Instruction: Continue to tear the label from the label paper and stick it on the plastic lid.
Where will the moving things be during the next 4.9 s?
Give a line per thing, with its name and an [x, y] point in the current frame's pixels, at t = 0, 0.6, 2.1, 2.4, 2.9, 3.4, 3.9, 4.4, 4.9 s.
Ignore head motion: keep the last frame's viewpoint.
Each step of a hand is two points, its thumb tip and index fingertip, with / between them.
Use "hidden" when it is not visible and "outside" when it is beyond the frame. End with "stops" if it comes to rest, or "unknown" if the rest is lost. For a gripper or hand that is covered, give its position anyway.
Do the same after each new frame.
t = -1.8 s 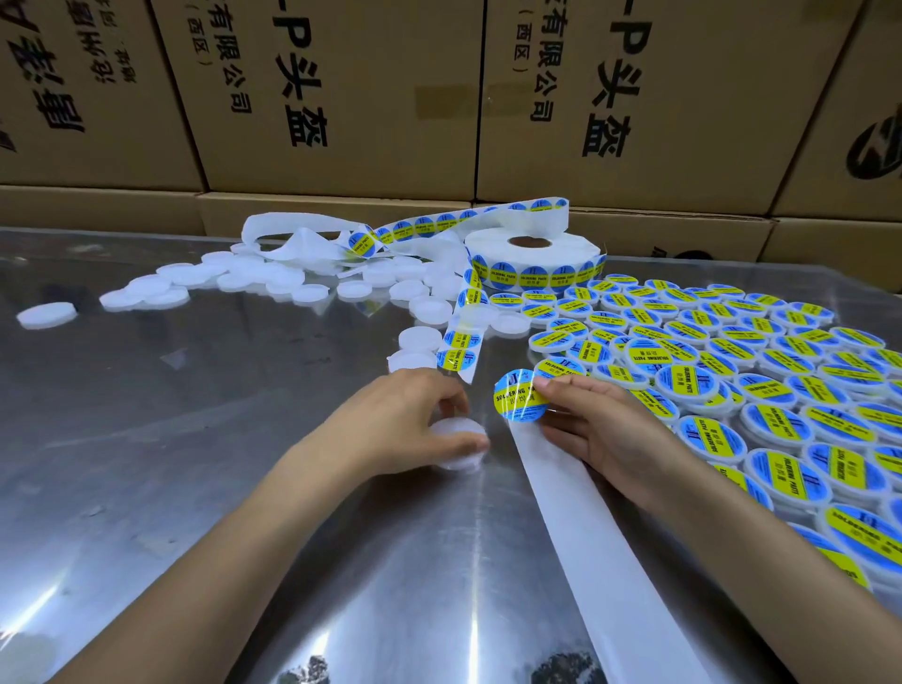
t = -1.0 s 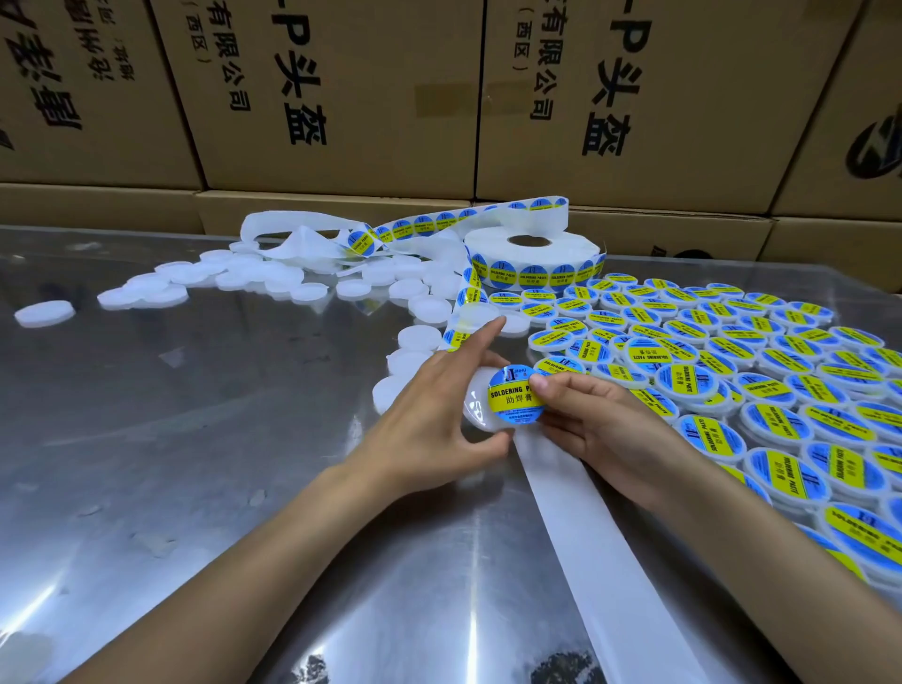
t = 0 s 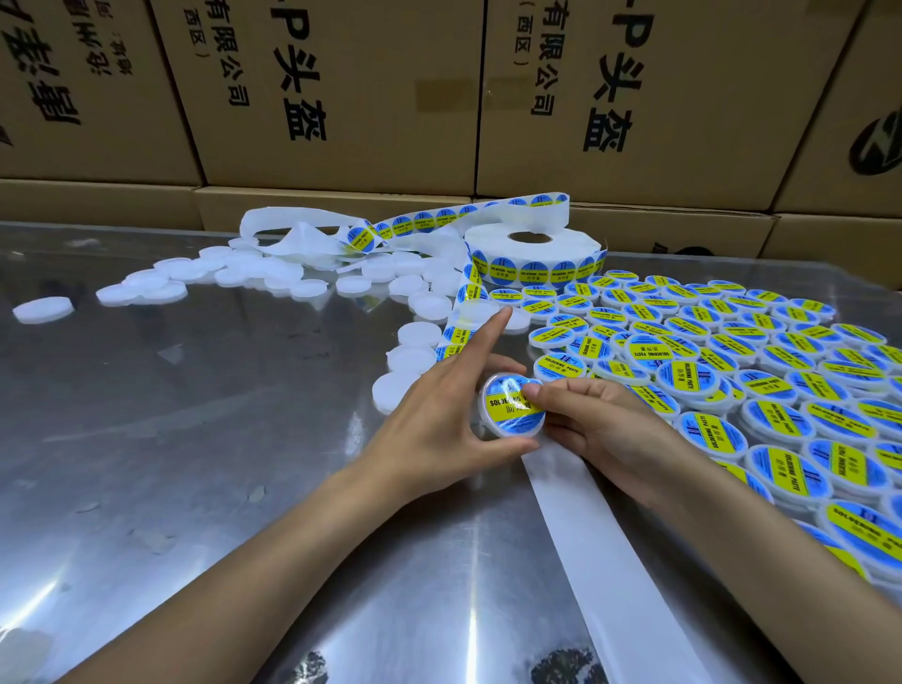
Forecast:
white round plastic lid: [512, 406] [519, 407] [538, 406] [547, 403] [542, 411] [561, 371] [525, 358] stops
white round plastic lid: [396, 392] [396, 392] [396, 392] [396, 392] [396, 392] [396, 392] [396, 392] [430, 401] [461, 409]
round blue and yellow label: [513, 403] [520, 406] [539, 404] [547, 402] [542, 411] [561, 370] [525, 356] stops
white backing paper strip: [595, 553] [595, 553] [595, 553] [595, 553] [595, 553] [593, 537] [595, 535] [582, 541] [585, 545]
left hand: [538, 441]/[516, 308] [552, 441]/[522, 304] [571, 455]/[541, 331] [576, 441]/[543, 325] [531, 381]/[522, 410] [530, 439]/[538, 429] [535, 445]/[545, 434] [481, 409]/[455, 369] [512, 418]/[497, 379]
right hand: [530, 397]/[511, 411] [518, 391]/[525, 402] [499, 393]/[512, 419] [519, 370]/[512, 413] [549, 351]/[523, 444] [549, 349]/[544, 386] [594, 363]/[613, 341] [523, 419]/[518, 374] [514, 414]/[514, 394]

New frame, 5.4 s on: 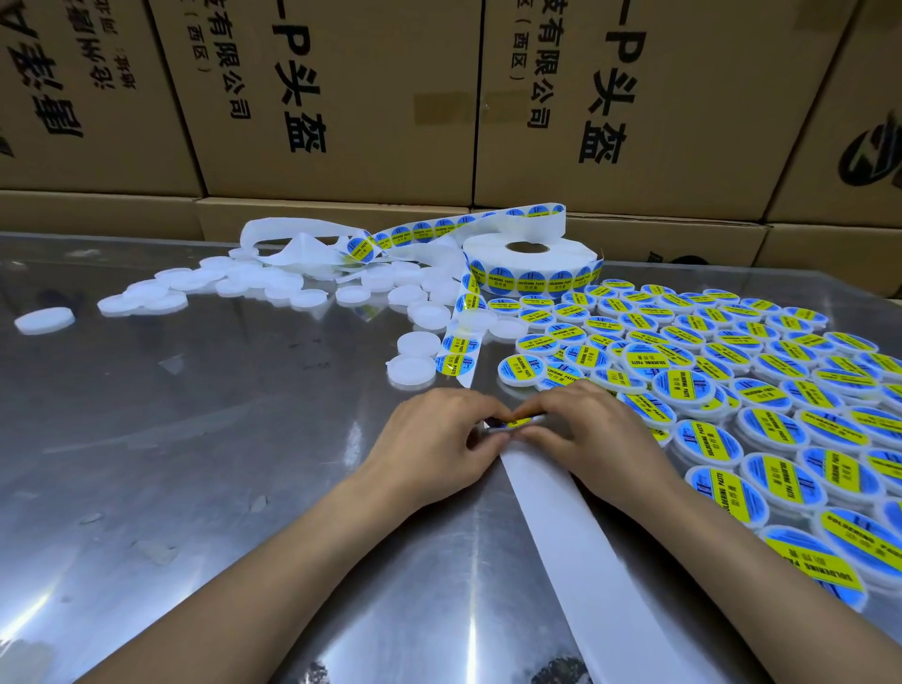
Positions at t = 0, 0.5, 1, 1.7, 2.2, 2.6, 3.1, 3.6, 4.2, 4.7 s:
white round plastic lid: [456, 422] [453, 424] [449, 427] [449, 427] [440, 422] [487, 399] [505, 407] [509, 409] [511, 414] [509, 397]
round blue and yellow label: [516, 423] [507, 403] [496, 380] [525, 395] [530, 394] [519, 398] [512, 405] [511, 409] [513, 414] [512, 396]
left hand: [506, 428]/[517, 414] [503, 428]/[511, 433] [475, 369]/[483, 376] [503, 380]/[496, 369] [474, 452]/[442, 388] [507, 434]/[497, 362] [533, 443]/[509, 370] [538, 445]/[515, 367] [542, 452]/[512, 380] [547, 436]/[509, 363]
right hand: [512, 427]/[508, 413] [500, 417]/[490, 389] [522, 376]/[521, 391] [529, 384]/[501, 400] [539, 375]/[524, 374] [526, 385]/[529, 393] [528, 394]/[530, 404] [528, 397]/[530, 407] [511, 398]/[523, 417] [514, 382]/[531, 426]

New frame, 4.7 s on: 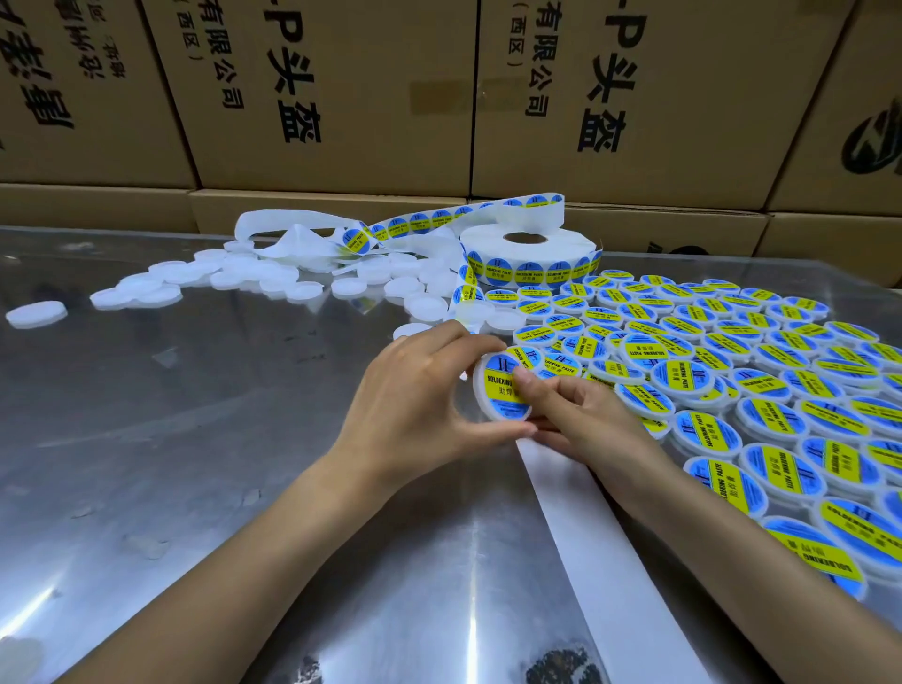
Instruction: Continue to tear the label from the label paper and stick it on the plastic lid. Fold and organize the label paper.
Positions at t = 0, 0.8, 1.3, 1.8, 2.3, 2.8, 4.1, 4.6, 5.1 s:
white round plastic lid: [505, 388] [533, 413] [522, 418] [595, 354] hidden hidden hidden hidden hidden
white round plastic lid: [403, 360] [403, 360] [403, 360] [415, 362] [429, 386] [443, 402] [442, 423] stops
round blue and yellow label: [506, 386] [533, 411] [522, 418] [596, 352] hidden hidden hidden hidden hidden
left hand: [543, 427]/[505, 354] [571, 460]/[536, 375] [505, 371]/[515, 392] [440, 386]/[423, 359] [443, 385]/[431, 390] [450, 355]/[443, 377] [466, 348]/[449, 337] [460, 339]/[448, 353] [415, 301]/[451, 334]
right hand: [509, 372]/[527, 417] [518, 356]/[502, 415] [525, 351]/[512, 445] [583, 342]/[582, 351] [584, 366]/[592, 354] [540, 399]/[540, 393] [529, 407]/[528, 402] [493, 372]/[490, 363] [450, 347]/[468, 334]

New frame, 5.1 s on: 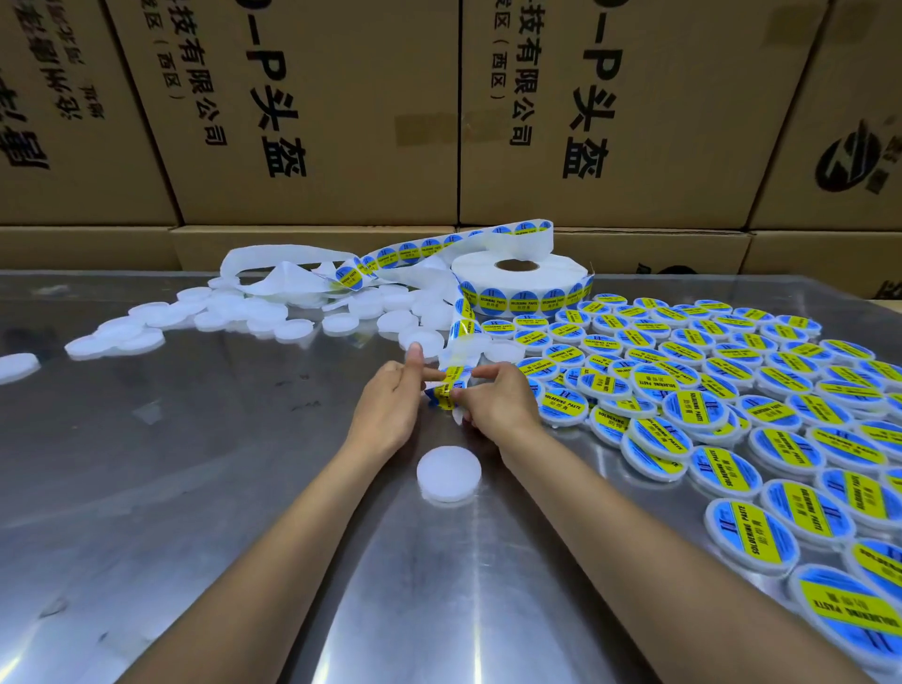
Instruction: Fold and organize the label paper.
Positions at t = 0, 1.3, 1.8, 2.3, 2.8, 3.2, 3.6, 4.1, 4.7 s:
round blue and yellow label: [445, 395] [478, 415] [469, 410] [472, 415] [488, 415] [482, 426] [473, 422] [462, 388] [480, 394]
long strip of blue and yellow labels: [462, 331] [466, 344] [469, 348] stops
left hand: [414, 342]/[451, 374] [468, 422]/[471, 419] [450, 405]/[448, 402] [456, 414]/[454, 413] [482, 428]/[479, 431] [488, 405]/[472, 432] [461, 405]/[460, 424] [447, 374]/[451, 380] [477, 396]/[480, 387]
right hand: [450, 386]/[468, 371] [483, 426]/[488, 403] [491, 433]/[494, 396] [494, 413]/[487, 408] [493, 408]/[495, 413] [486, 417]/[494, 414] [485, 414]/[493, 407] [514, 394]/[509, 387] [492, 390]/[492, 401]

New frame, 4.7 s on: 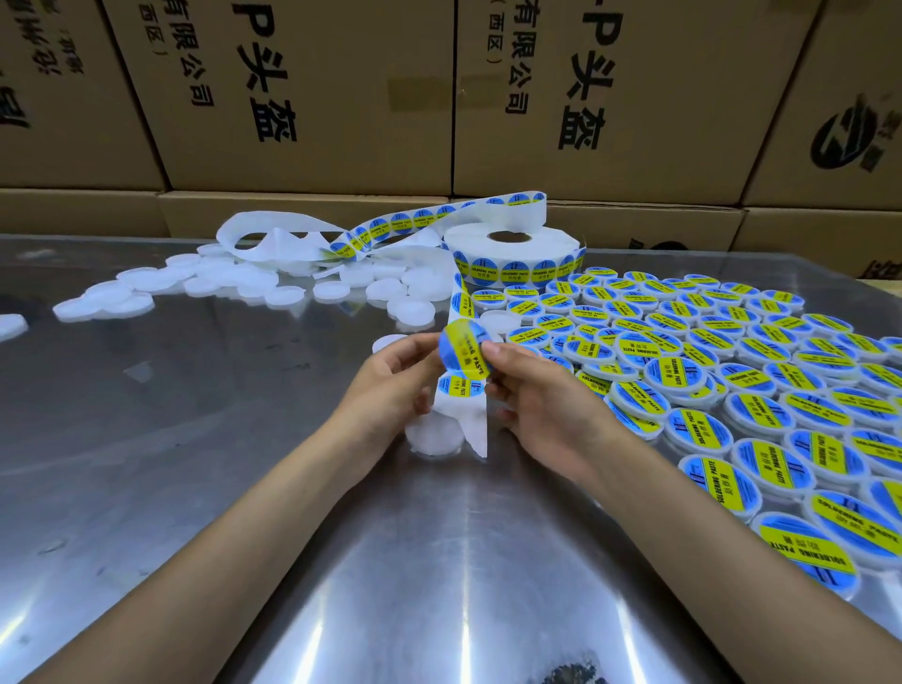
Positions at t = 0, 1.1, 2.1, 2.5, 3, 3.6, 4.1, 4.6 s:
white round plastic lid: [434, 433] [434, 433] [434, 426] [423, 352] [457, 372] [463, 376] [457, 375] [488, 388]
round blue and yellow label: [465, 350] [507, 328] [491, 346] [473, 357] [464, 370] [466, 374] [459, 372] [489, 383]
left hand: [463, 354]/[466, 346] [455, 386]/[459, 390] [463, 441]/[430, 405] [437, 376]/[413, 315] [480, 399]/[455, 338] [491, 402]/[459, 339] [489, 399]/[452, 356] [517, 434]/[478, 360]
right hand: [477, 348]/[477, 358] [514, 337]/[517, 346] [507, 341]/[514, 353] [489, 349]/[496, 366] [477, 359]/[481, 372] [473, 363]/[483, 381] [457, 366]/[479, 364] [439, 395]/[452, 404]

